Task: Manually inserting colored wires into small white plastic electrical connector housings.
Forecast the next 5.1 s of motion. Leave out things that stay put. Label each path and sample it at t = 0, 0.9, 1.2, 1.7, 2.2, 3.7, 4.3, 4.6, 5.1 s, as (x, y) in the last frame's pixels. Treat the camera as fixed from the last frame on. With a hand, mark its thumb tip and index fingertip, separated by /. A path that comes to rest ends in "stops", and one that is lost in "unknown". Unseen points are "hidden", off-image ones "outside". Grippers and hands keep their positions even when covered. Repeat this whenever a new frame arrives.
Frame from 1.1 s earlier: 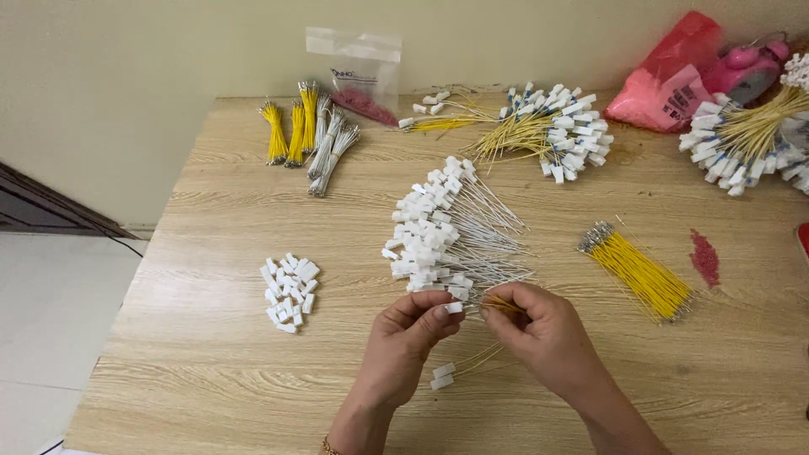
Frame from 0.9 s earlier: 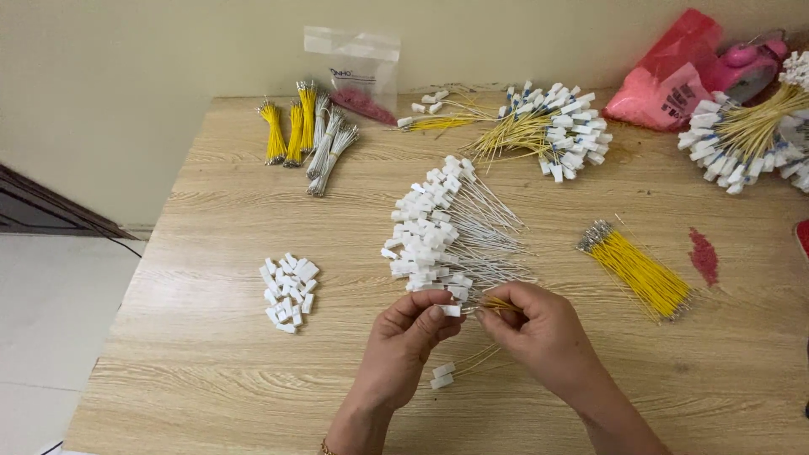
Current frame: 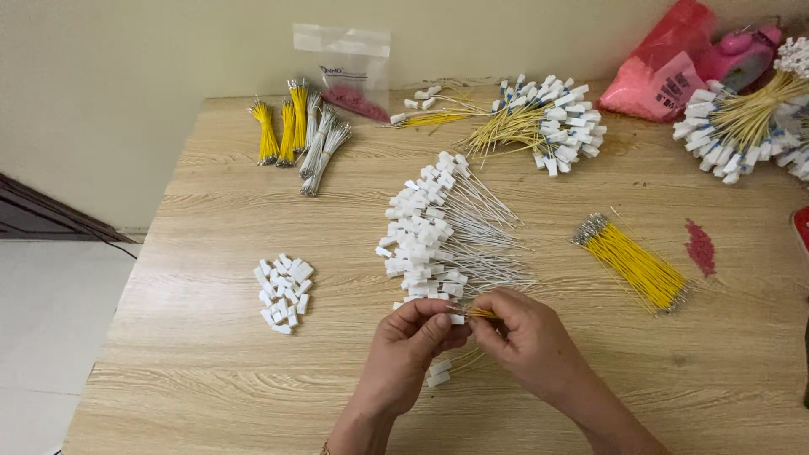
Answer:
small bunch of yellow wires: (482, 313) (517, 289) (523, 292) (516, 291) (512, 297) (496, 304) (486, 320) (473, 334) (511, 298)
white connector with wire: (456, 320) (451, 346) stops
white connector with wire: hidden hidden hidden hidden (448, 298) (452, 305) (453, 319) (446, 336) (436, 357)
left hand: (444, 319)/(452, 310) (457, 282)/(456, 270) (460, 283)/(464, 277) (461, 283)/(460, 285) (459, 303)/(461, 288) (455, 311)/(463, 297) (458, 324)/(464, 311) (448, 339)/(448, 320) (451, 298)/(451, 282)
right hand: (473, 324)/(473, 315) (519, 301)/(513, 291) (505, 299)/(502, 293) (512, 302)/(509, 296) (498, 306)/(494, 299) (487, 316)/(486, 305) (476, 324)/(478, 321) (473, 345)/(469, 333) (501, 315)/(495, 292)

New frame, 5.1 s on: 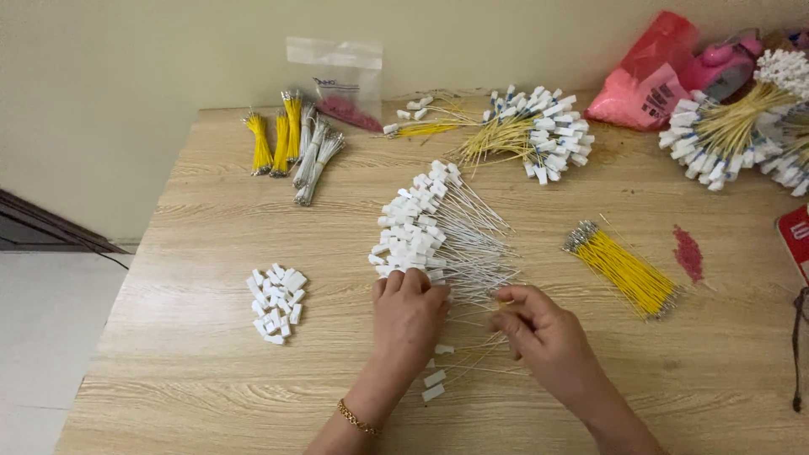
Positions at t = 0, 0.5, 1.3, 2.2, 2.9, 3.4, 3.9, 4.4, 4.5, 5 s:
small bunch of yellow wires: (506, 305) (498, 317) (494, 314) (490, 315) (491, 324) (490, 327) (489, 324) (482, 331) (482, 338) (468, 352)
white connector with wire: hidden (450, 310) (452, 312) (455, 315) (456, 319) (455, 323) (458, 323) (457, 330) (456, 337) (437, 366)
left hand: (447, 306)/(446, 290) (454, 313)/(454, 301) (444, 313)/(452, 304) (442, 310)/(458, 307) (442, 311)/(449, 311) (438, 314)/(446, 314) (443, 315)/(450, 315) (444, 324)/(449, 324) (444, 333)/(448, 332) (403, 328)/(398, 311)
right hand: (495, 322)/(490, 300) (478, 320)/(473, 310) (482, 320)/(480, 309) (480, 321)/(481, 312) (475, 324)/(475, 320) (473, 331)/(474, 323) (473, 327)/(471, 320) (471, 334)/(472, 330) (469, 340)/(471, 338) (464, 362)/(457, 352)

